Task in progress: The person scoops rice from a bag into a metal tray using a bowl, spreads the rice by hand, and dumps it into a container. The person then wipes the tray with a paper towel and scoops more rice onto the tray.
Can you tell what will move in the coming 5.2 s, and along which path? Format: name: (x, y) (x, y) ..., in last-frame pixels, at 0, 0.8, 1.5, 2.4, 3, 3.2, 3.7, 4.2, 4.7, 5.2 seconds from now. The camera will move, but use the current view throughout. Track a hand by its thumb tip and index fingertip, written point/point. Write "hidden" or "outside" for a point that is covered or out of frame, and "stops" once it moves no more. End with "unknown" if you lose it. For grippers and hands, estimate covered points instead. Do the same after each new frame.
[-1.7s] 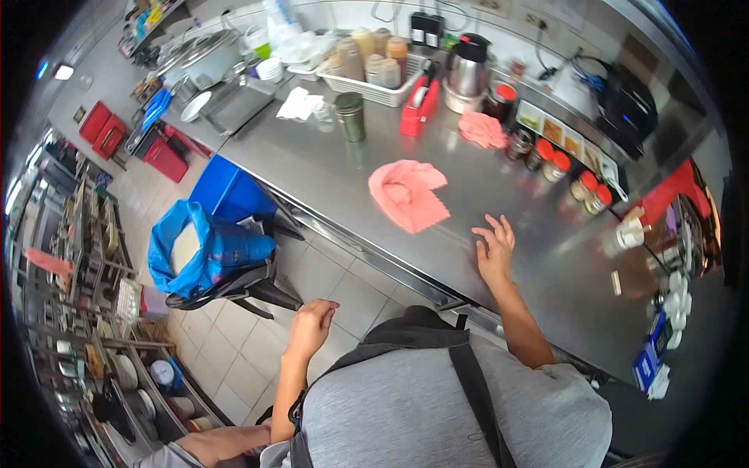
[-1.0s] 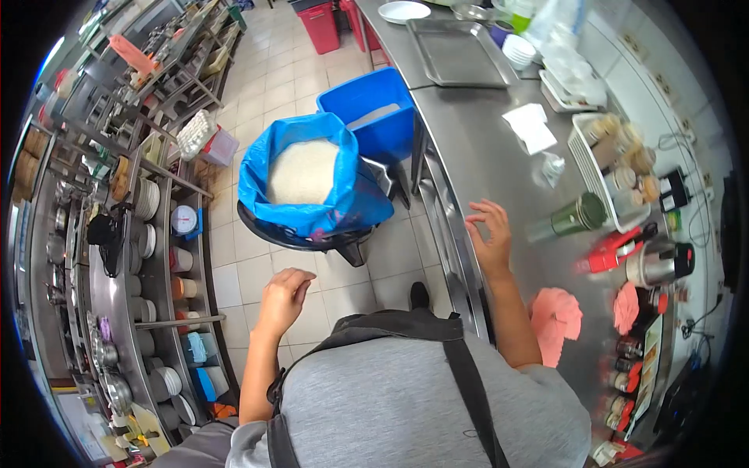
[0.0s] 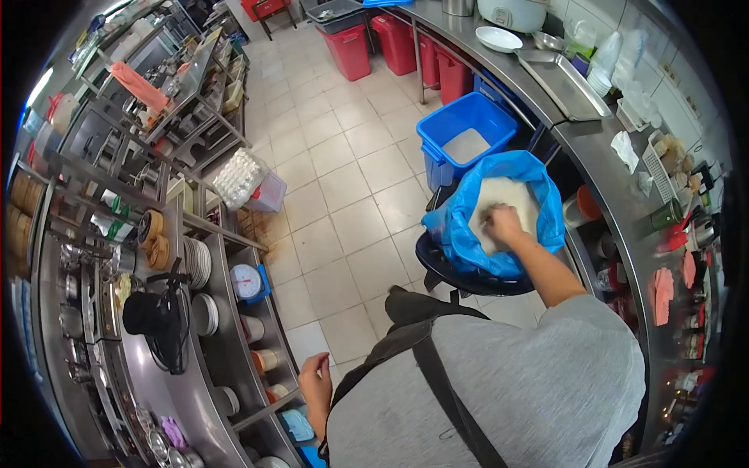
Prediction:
large white bowl: (499, 39) (499, 39) (499, 39) (496, 40) (500, 33) (525, 59) (574, 193) (554, 230) (538, 219) (542, 213)
left hand: (326, 360)/(326, 356) (288, 166)/(289, 164) (412, 62)/(414, 62) (479, 40)/(480, 45) (479, 24)/(490, 33) (506, 38)/(519, 48) (583, 180)/(592, 185) (549, 212)/(563, 221) (537, 200)/(546, 201) (541, 189)/(545, 197)
right hand: (489, 229)/(488, 218) (490, 190)/(502, 184) (486, 173)/(501, 170) (510, 238)/(517, 262) (529, 250)/(531, 272) (536, 251)/(539, 273) (562, 279)/(558, 275) (538, 257)/(534, 269) (543, 242)/(547, 254) (544, 238)/(551, 250)

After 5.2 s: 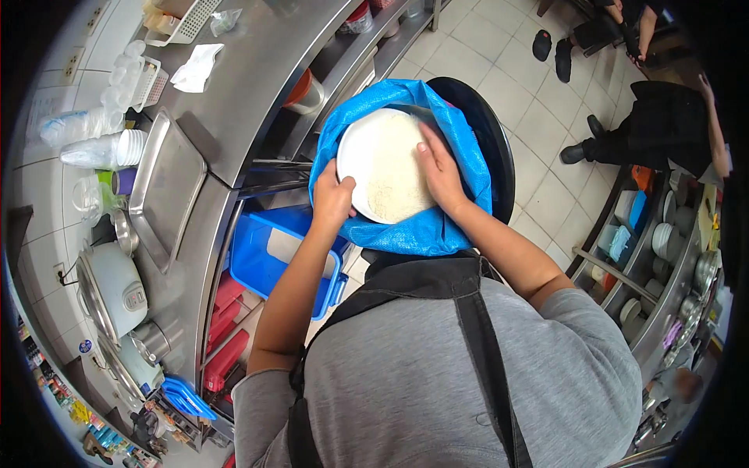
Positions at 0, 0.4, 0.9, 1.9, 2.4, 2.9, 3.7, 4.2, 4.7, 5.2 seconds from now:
large white bowl: (389, 165) (393, 170) (395, 168) (373, 165) (368, 159) (341, 190) (342, 220) (349, 200) (363, 156) (362, 169)
blue bag of rice: (403, 168) (403, 168) (403, 168) (403, 168) (403, 168) (413, 174) (413, 191) (407, 163) (404, 126) (398, 138)
black chair: (489, 150) (489, 150) (489, 150) (489, 150) (483, 125) (480, 125) (471, 128) (444, 85) (416, 47) (406, 53)
left hand: (351, 180)/(351, 165) (345, 186)/(348, 172) (348, 188)/(354, 179) (342, 198)/(347, 190) (347, 194)/(353, 185) (348, 213)/(351, 197) (358, 241)/(354, 220) (366, 224)/(360, 206) (381, 185)/(370, 172) (384, 202)/(376, 190)
right hand: (422, 147)/(422, 127) (457, 135)/(442, 129) (458, 129)/(430, 125) (435, 130)/(424, 110) (457, 76)/(472, 78) (464, 100)/(484, 108) (466, 120)/(485, 130) (437, 76)/(457, 80) (396, 33)/(415, 32) (392, 46)/(416, 45)

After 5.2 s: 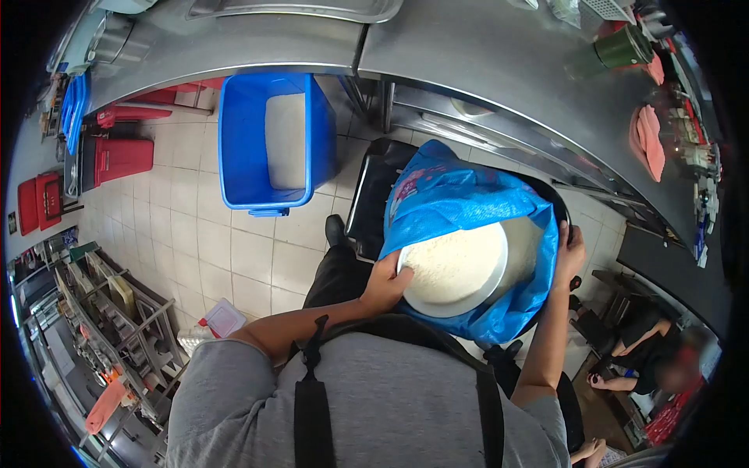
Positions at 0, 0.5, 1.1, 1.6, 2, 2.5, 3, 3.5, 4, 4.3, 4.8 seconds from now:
large white bowl: (453, 267) (434, 219) (457, 226) (397, 111) outside outside outside outside outside outside outside
rectangular metal tray: (295, 8) (295, 8) (295, 8) (295, 8) (295, 8) (295, 8) (295, 8) outside outside stops
blue bag of rice: (470, 241) (450, 210) (455, 199) (461, 194) stops
black chair: (557, 228) (539, 206) (525, 196) (361, 154) stops
left hand: (409, 268)/(415, 250) (385, 229)/(392, 205) (396, 233)/(402, 205) (283, 124)/(294, 126) outside outside outside (147, 28)/(154, 29) outside outside unknown
right hand: (565, 220)/(566, 239) (552, 166)/(557, 178) (554, 153)/(560, 157) (556, 295)/(563, 285) (495, 361)/(498, 356) (509, 224)/(507, 203) (353, 56)/(353, 6) (361, 63)/(367, 35) outside outside outside

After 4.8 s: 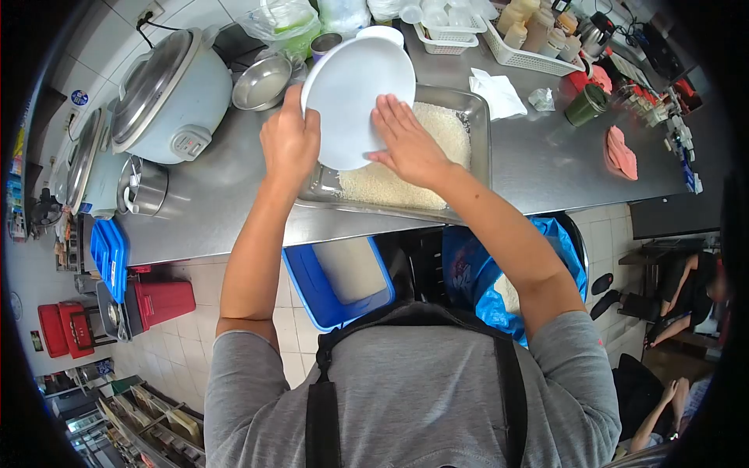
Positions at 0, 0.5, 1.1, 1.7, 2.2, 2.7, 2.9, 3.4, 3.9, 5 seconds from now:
large white bowl: (357, 103) (352, 90) (354, 91) (210, 205) (223, 191) stops
rectangular metal tray: (396, 152) (396, 152) (396, 152) (380, 152) (409, 161) (439, 160) (439, 161) (442, 165) (413, 168) (377, 176)
left hand: (308, 110)/(305, 86) (302, 101)/(297, 73) (304, 108)/(298, 76) (203, 238)/(204, 235) (211, 228)/(194, 230) (349, 212)/(351, 202) (350, 230)/(351, 218) (250, 255)/(248, 241) (282, 249)/(286, 241) (366, 161)/(368, 137)
right hand: (373, 150)/(375, 111) (354, 160)/(356, 116) (360, 167)/(362, 125) (414, 209)/(417, 196) (468, 229)/(466, 224) (484, 231)/(487, 224) (480, 231)/(488, 225) (475, 231)/(486, 227) (442, 238)/(454, 233) (471, 224)/(460, 192)

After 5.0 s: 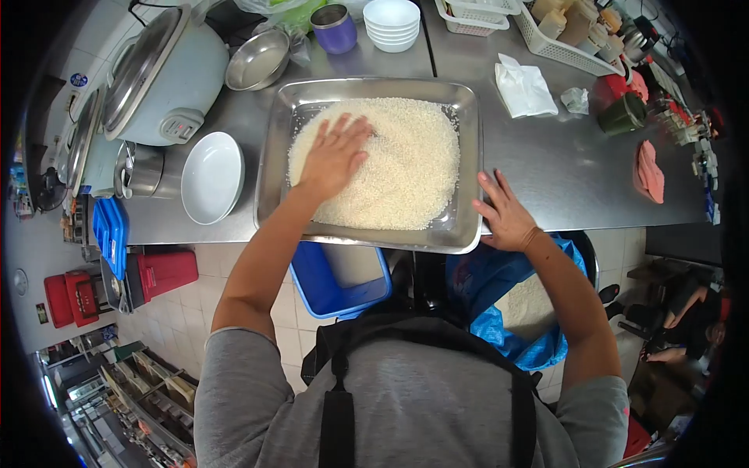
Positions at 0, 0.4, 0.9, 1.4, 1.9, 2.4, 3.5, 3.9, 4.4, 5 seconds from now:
left hand: (365, 155)/(369, 127) (417, 164)/(409, 129) (417, 141)/(419, 114) (340, 154)/(326, 123) (450, 169)/(445, 132) (371, 191)/(383, 171) (417, 221)/(425, 209) (318, 208)/(319, 194) (422, 200)/(425, 182) (322, 160)/(316, 146)

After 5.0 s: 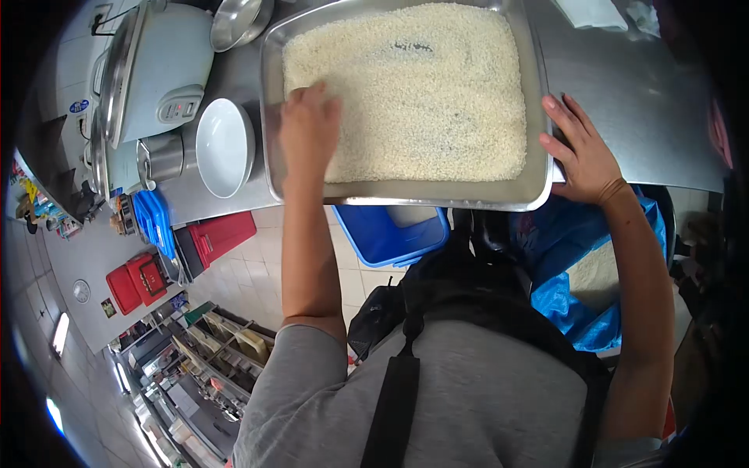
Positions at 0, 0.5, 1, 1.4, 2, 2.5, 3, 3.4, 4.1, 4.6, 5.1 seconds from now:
rectangular metal tray: (405, 98) (405, 98) (405, 98) (405, 98) (405, 98) (405, 98) (405, 98) (405, 98) (394, 102) (404, 121) (409, 245)
left hand: (332, 101)/(321, 86) (307, 43)/(294, 32) (350, 66)/(351, 51) (387, 96)/(389, 76) (518, 119)/(520, 98) (388, 115)/(398, 73) (480, 132)/(501, 97) (384, 94)/(379, 58) (279, 187)/(257, 173) (319, 230)/(310, 199) (366, 332)/(361, 324)
right hand: (552, 174)/(535, 136) (551, 175)/(533, 136) (550, 180)/(535, 138) (552, 179)/(534, 138) (554, 182)/(534, 138) (554, 181)/(530, 136) (553, 179)/(535, 135) (554, 181)/(537, 136) (549, 182)/(539, 131) (565, 186)/(557, 165) (566, 295)/(569, 259)

